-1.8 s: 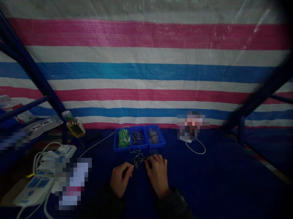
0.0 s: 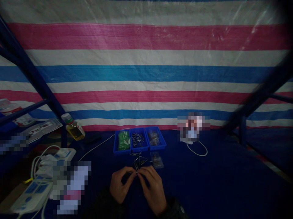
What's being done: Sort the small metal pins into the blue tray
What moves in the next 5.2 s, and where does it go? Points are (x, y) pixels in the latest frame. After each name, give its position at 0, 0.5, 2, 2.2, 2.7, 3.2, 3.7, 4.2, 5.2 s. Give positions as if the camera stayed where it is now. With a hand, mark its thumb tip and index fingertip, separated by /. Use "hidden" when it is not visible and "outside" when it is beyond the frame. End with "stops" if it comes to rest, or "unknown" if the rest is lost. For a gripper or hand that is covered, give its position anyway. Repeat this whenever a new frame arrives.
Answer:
small metal pin: (137, 173) (137, 173) (137, 175) (138, 174) (138, 174) (138, 173) (138, 173) (143, 143) hidden
left hand: (136, 173)/(137, 175) (135, 173)/(136, 179) (135, 174)/(136, 181) (135, 173)/(136, 180) (135, 173)/(136, 181) (134, 173)/(135, 180) (134, 173)/(136, 180) (128, 165)/(129, 164) (136, 170)/(138, 170)
right hand: (141, 174)/(135, 172) (141, 175)/(134, 174) (142, 174)/(137, 176) (142, 174)/(138, 176) (143, 174)/(139, 176) (143, 174)/(138, 173) (144, 172)/(140, 177) (148, 148)/(145, 143) (141, 173)/(136, 170)

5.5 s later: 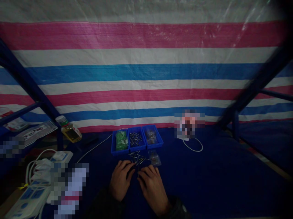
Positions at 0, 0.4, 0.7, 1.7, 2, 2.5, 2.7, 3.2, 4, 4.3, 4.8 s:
left hand: (133, 169)/(137, 164) (134, 169)/(138, 165) (137, 174)/(140, 174) (135, 171)/(137, 176) stops
right hand: (142, 177)/(137, 176) (149, 180)/(141, 181) (146, 173)/(140, 177) (141, 171)/(136, 172) (141, 170)/(138, 174) (140, 171)/(137, 176) (140, 172)/(136, 174) (141, 172)/(137, 174) stops

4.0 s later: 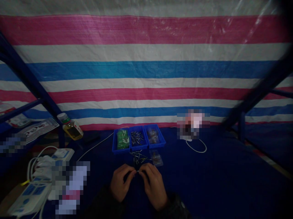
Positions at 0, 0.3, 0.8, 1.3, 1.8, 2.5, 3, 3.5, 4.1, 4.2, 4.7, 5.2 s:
left hand: (135, 170)/(137, 176) (135, 170)/(137, 176) (135, 170)/(137, 177) (135, 170)/(137, 176) (135, 170)/(136, 176) (131, 166)/(133, 164) (132, 166)/(134, 166) (134, 170)/(137, 172) (135, 174)/(137, 178) (135, 174)/(136, 178) (134, 172)/(136, 177) (135, 171)/(135, 177)
right hand: (142, 171)/(139, 173) (142, 171)/(139, 175) (142, 171)/(139, 174) (142, 171)/(139, 173) (144, 168)/(142, 174) (143, 160)/(140, 162) (145, 162)/(140, 164) (140, 172)/(137, 176) (139, 172)/(139, 179) (139, 171)/(140, 182) (140, 171)/(136, 175) (141, 170)/(138, 174)

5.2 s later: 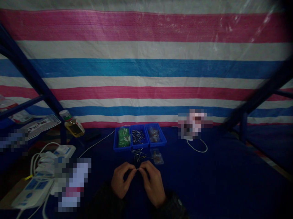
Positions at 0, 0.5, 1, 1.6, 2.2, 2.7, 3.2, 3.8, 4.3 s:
left hand: (136, 169)/(136, 174) (135, 168)/(136, 174) (135, 168)/(136, 175) (135, 169)/(136, 175) (135, 168)/(135, 174) (134, 168)/(135, 174) (134, 169)/(135, 175) (130, 165)/(131, 172) (132, 166)/(133, 172)
right hand: (142, 168)/(139, 172) (141, 168)/(138, 171) (142, 168)/(138, 171) (141, 169)/(139, 172) (141, 169)/(139, 172) (141, 168)/(139, 173) (142, 168)/(140, 174) (144, 152)/(141, 155) (152, 156)/(150, 155)

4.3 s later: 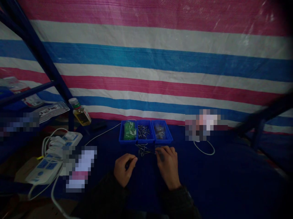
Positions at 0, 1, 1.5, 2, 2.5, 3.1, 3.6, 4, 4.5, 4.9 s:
left hand: (137, 158)/(137, 164) (141, 162)/(142, 165) (140, 163)/(140, 169) (140, 164)/(141, 167) (141, 164)/(142, 169) (140, 163)/(141, 168) stops
right hand: (157, 151)/(155, 150) (146, 163)/(141, 164) (146, 164)/(141, 166) (146, 164)/(140, 165) (146, 163)/(143, 168) (147, 163)/(142, 165) (148, 162)/(145, 166) (151, 161)/(151, 174) (156, 164)/(151, 168) (161, 169)/(163, 180)

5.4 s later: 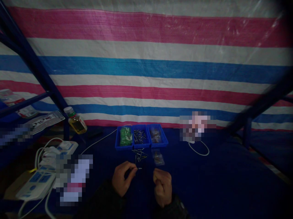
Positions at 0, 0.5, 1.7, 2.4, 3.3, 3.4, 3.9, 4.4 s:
right hand: (156, 177)/(159, 188) (156, 173)/(155, 185) (143, 169)/(144, 181) (142, 170)/(140, 173) (143, 169)/(140, 174) (143, 170)/(139, 171) stops

